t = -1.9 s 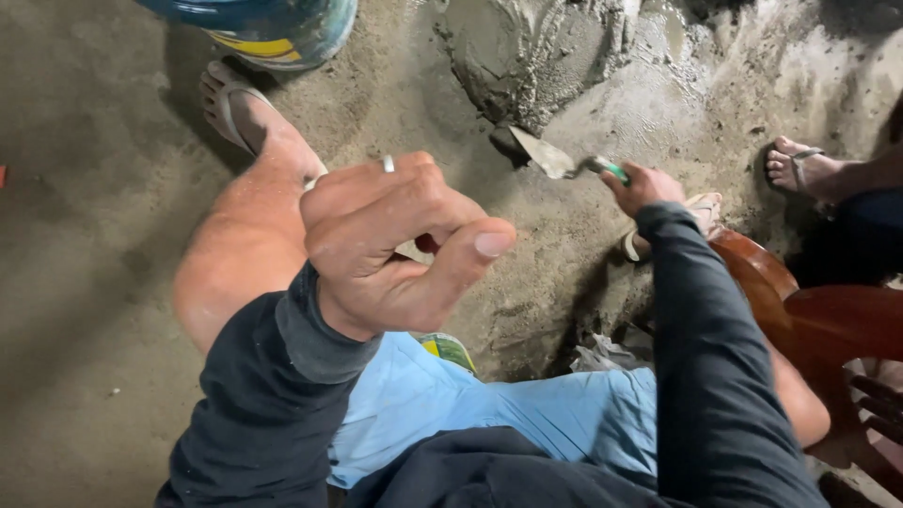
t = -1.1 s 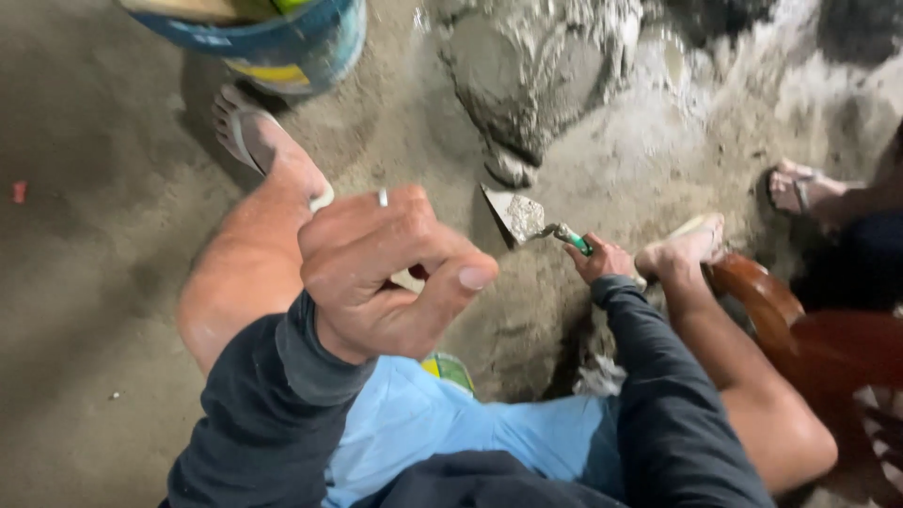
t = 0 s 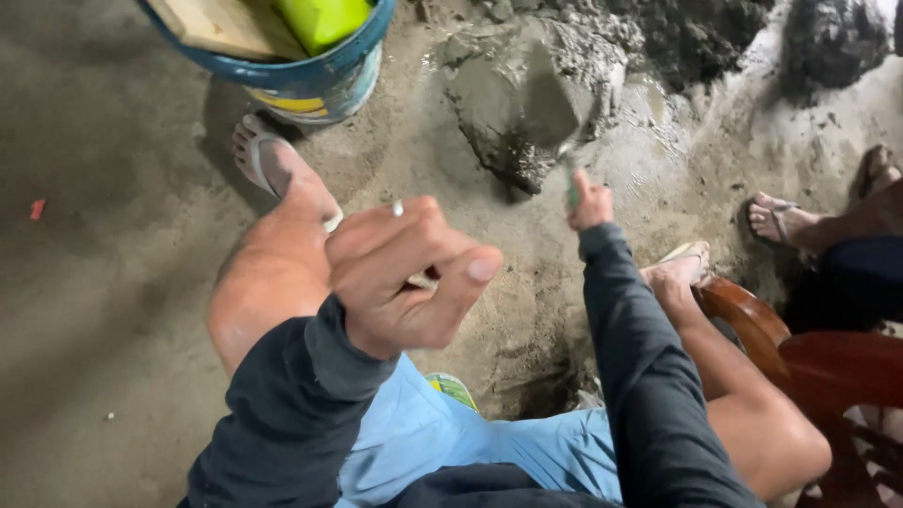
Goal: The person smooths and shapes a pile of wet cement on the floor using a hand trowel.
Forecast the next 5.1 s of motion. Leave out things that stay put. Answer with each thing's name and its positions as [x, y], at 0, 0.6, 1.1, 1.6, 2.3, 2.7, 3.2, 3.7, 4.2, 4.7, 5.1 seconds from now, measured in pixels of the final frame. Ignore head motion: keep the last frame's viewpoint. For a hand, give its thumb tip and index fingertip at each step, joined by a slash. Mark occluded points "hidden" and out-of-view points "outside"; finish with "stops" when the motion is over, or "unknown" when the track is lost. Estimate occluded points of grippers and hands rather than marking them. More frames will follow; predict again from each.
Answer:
hand trowel with green handle: [564, 141] [555, 223] [591, 190] [574, 181] [564, 250] [545, 212] [535, 217] [502, 175] [537, 175] [512, 173] [491, 168]
left hand: [487, 247]/[468, 279] [496, 244]/[469, 278] [505, 248]/[476, 282] [510, 252]/[490, 268] [521, 276]/[490, 276] [531, 285]/[495, 286] [522, 272]/[480, 288] [497, 294]/[471, 290] [450, 267]/[445, 277] [422, 241]/[417, 264] [430, 225]/[413, 267]
right hand: [581, 173]/[572, 194] [584, 238]/[601, 254] [615, 200]/[650, 200] [592, 187]/[624, 189] [591, 252]/[615, 261] [564, 219]/[590, 225] [553, 226]/[583, 235] [531, 189]/[527, 217] [559, 202]/[543, 237] [534, 207]/[541, 223] [512, 187]/[524, 204]

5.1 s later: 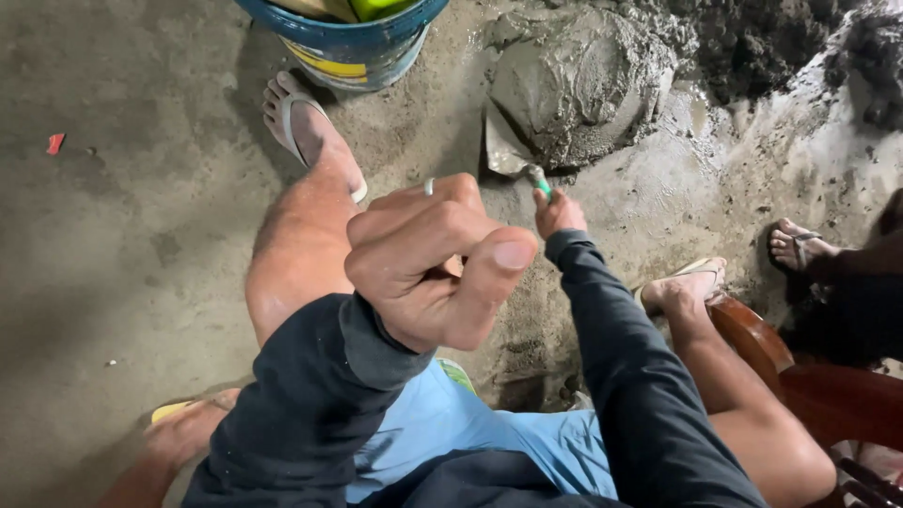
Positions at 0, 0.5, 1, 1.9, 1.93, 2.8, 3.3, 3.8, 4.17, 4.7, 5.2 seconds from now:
hand trowel with green handle: [522, 167] [502, 214] [508, 181] [556, 181] [556, 183] [545, 179] [525, 237] [526, 176] [506, 194] [582, 157] [510, 216]
left hand: [516, 237]/[486, 276] [528, 250]/[518, 273] [534, 245]/[521, 272] [532, 261]/[509, 292] [534, 261]/[511, 293] [556, 260]/[522, 292] [547, 265]/[520, 287] [554, 256]/[532, 275] [553, 265]/[532, 285] [541, 268]/[521, 288] [514, 270]/[512, 292]
right hand: [541, 189]/[550, 208] [521, 241]/[533, 251] [518, 207]/[535, 219] [574, 220]/[555, 244] [572, 223]/[555, 246] [574, 196]/[579, 212] [557, 257]/[568, 270] [540, 201]/[555, 215] [528, 222]/[547, 239] [586, 191]/[562, 217] [531, 256]/[529, 257]

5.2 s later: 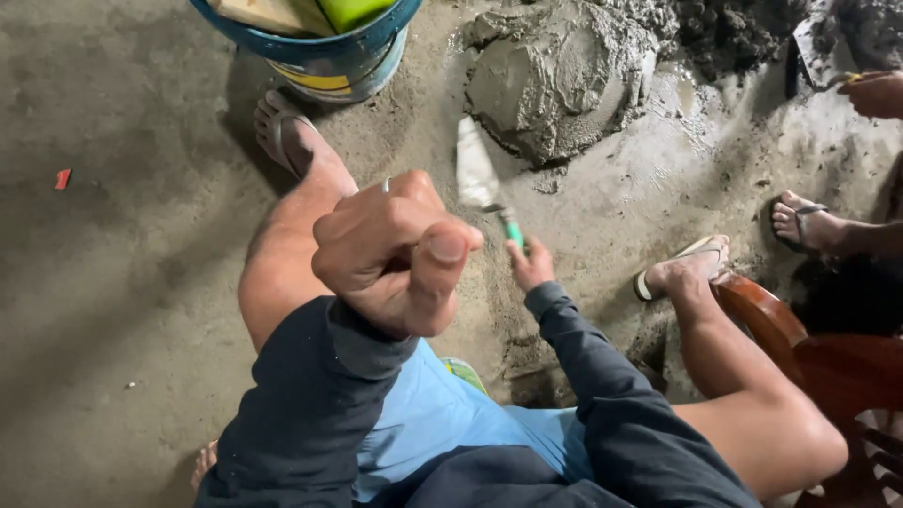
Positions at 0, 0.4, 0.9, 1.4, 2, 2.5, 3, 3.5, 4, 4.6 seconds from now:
hand trowel with green handle: [494, 205] [495, 222] [494, 225] [439, 81] [535, 68] [529, 135] [442, 95] [483, 83] [612, 124] [450, 184]
left hand: [461, 226]/[465, 250] [457, 232]/[464, 256] [455, 208]/[442, 242] [432, 152]/[429, 186] [468, 151]/[454, 187] [453, 129]/[444, 190] [458, 111]/[424, 183] [456, 106]/[418, 164] [513, 145]/[465, 219] [515, 148]/[488, 217]
right hand: [518, 240]/[516, 243] [518, 252]/[528, 256] [520, 251]/[531, 259] [447, 106]/[438, 128] [541, 85]/[526, 97] [533, 163]/[514, 186] [451, 122]/[443, 146] [494, 110]/[483, 129] [607, 158]/[584, 178] [471, 206]/[473, 233]

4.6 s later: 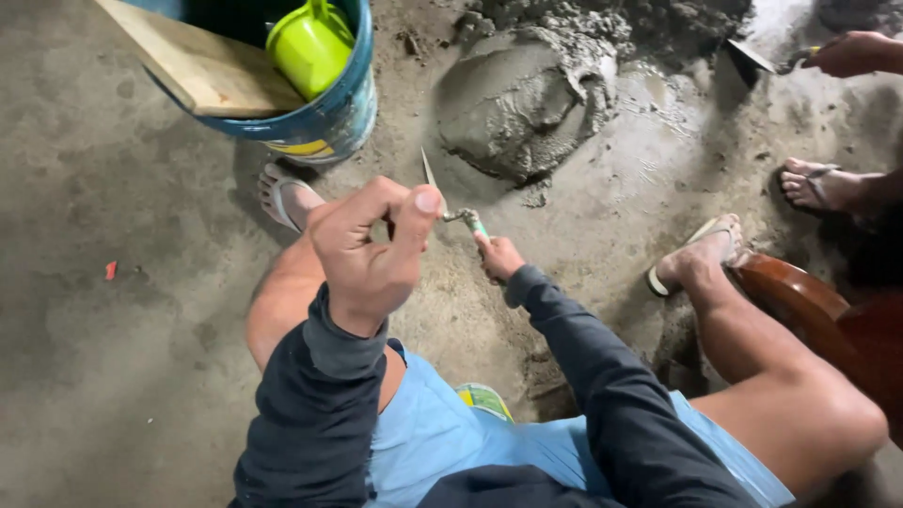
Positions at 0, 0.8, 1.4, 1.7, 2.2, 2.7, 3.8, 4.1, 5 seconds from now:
hand trowel with green handle: [454, 214] [545, 118] [523, 219] [485, 223] [522, 165] [591, 131] [607, 189] [591, 171] [556, 149]
left hand: [427, 184]/[425, 241] [444, 179]/[430, 225] [429, 137]/[445, 179] [430, 134]/[443, 172] [407, 131]/[433, 167] [482, 320]/[499, 309] [335, 212]/[419, 32] [323, 160]/[394, 59] [327, 160]/[426, 132]
right hand: [478, 230]/[485, 255] [562, 140]/[553, 168] [542, 235]/[559, 258] [503, 239]/[529, 258] [559, 180]/[553, 206] [617, 150]/[600, 190] [577, 210]/[586, 222] [560, 202]/[563, 200] [519, 199]/[549, 168]

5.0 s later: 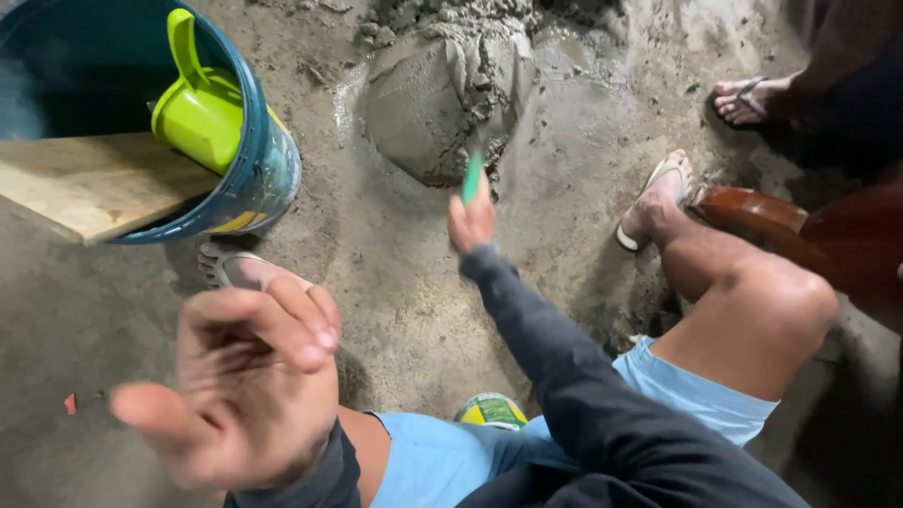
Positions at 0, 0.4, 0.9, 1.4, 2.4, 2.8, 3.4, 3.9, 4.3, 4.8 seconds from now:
hand trowel with green handle: [478, 141] [489, 189] [429, 98] [483, 226] [443, 108] [514, 108] [507, 216] [481, 167] [503, 100] [472, 157]
left hand: [123, 403]/[259, 302] [263, 453]/[339, 327] [328, 430]/[367, 340] [313, 442]/[361, 346] [355, 402]/[391, 336] [320, 380]/[354, 315] [282, 317]/[315, 307] [264, 308]/[304, 301] [274, 294]/[317, 295] [284, 300]/[324, 293]
right hand: [455, 203]/[477, 162] [449, 221]/[454, 214] [393, 155]/[413, 137] [440, 262]/[452, 246] [405, 155]/[422, 152] [491, 187]/[490, 173] [527, 237]/[551, 234] [498, 183]/[526, 185] [528, 123]/[554, 139] [490, 181]/[502, 184]

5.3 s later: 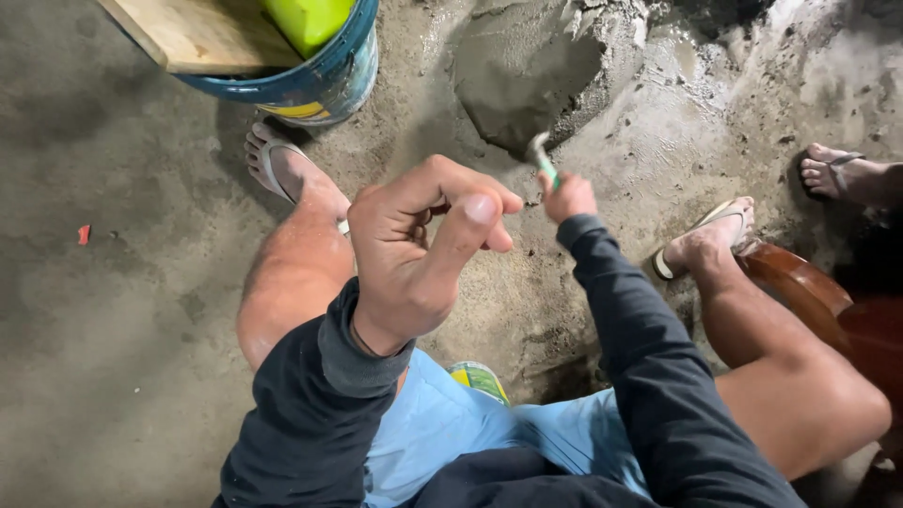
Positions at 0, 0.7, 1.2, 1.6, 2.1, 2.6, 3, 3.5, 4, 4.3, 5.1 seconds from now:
hand trowel with green handle: [538, 144] [510, 153] [530, 172] [516, 232] [496, 171] [550, 126] [594, 137] [523, 144] [512, 244] [494, 128] [560, 133]
left hand: [488, 204]/[503, 210] [430, 193]/[451, 200] [438, 206]/[460, 209] [459, 212]/[478, 214] [470, 212]/[483, 217] [448, 259]/[463, 262] [466, 251]/[477, 253] [476, 242]/[478, 246] [406, 240]/[437, 239] [380, 213]/[415, 222] [365, 208]/[409, 230]
right hand: [543, 177]/[552, 190] [519, 194]/[534, 195] [536, 221]/[548, 214] [527, 243]/[538, 253] [517, 209]/[531, 209] [567, 162]/[574, 174] [602, 179]/[597, 201] [542, 162]/[559, 179] [516, 251]/[526, 234] [507, 161]/[524, 169] [583, 154]/[569, 176]

